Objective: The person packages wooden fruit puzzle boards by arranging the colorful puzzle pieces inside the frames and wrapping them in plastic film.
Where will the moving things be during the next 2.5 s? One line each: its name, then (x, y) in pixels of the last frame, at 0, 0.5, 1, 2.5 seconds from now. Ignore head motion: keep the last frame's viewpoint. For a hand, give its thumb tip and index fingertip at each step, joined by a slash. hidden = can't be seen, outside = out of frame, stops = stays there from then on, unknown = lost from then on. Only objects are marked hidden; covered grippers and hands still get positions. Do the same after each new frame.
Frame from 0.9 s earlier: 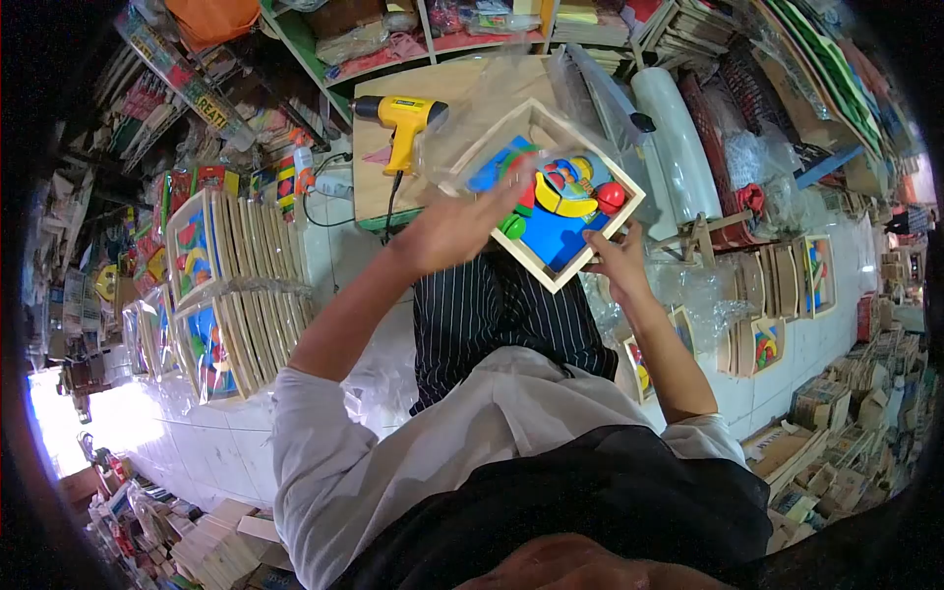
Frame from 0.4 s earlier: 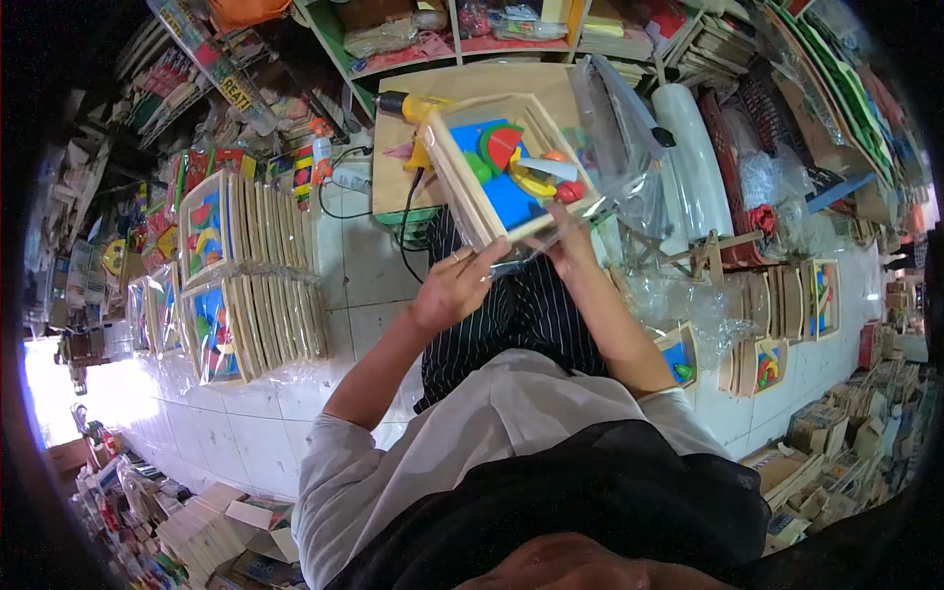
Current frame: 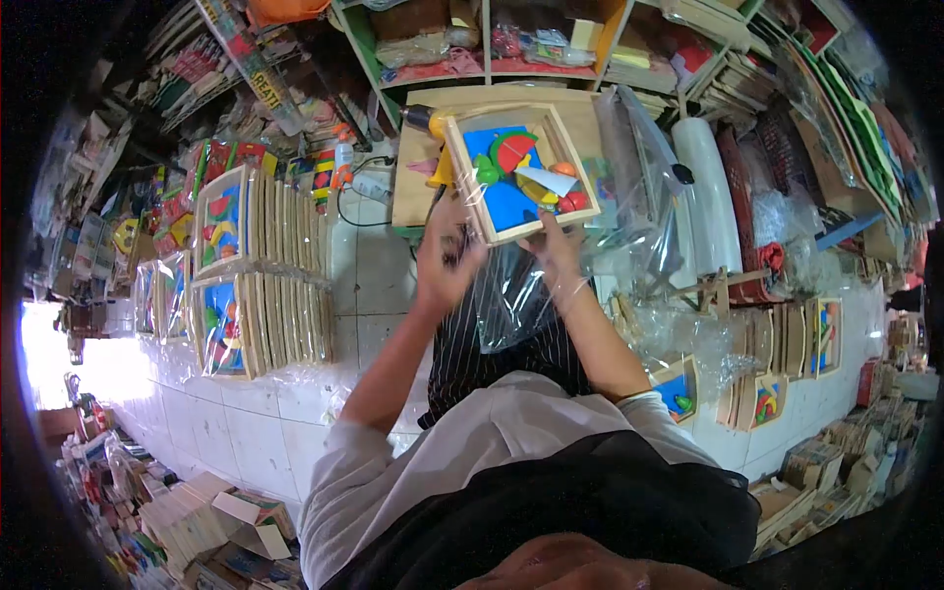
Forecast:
left hand: (482, 249)/(460, 213) (494, 181)/(488, 174) (487, 176)/(486, 167) (476, 173)/(484, 173)
right hand: (541, 211)/(560, 211) (547, 211)/(561, 211) (571, 169)/(569, 161) (572, 198)/(582, 171)

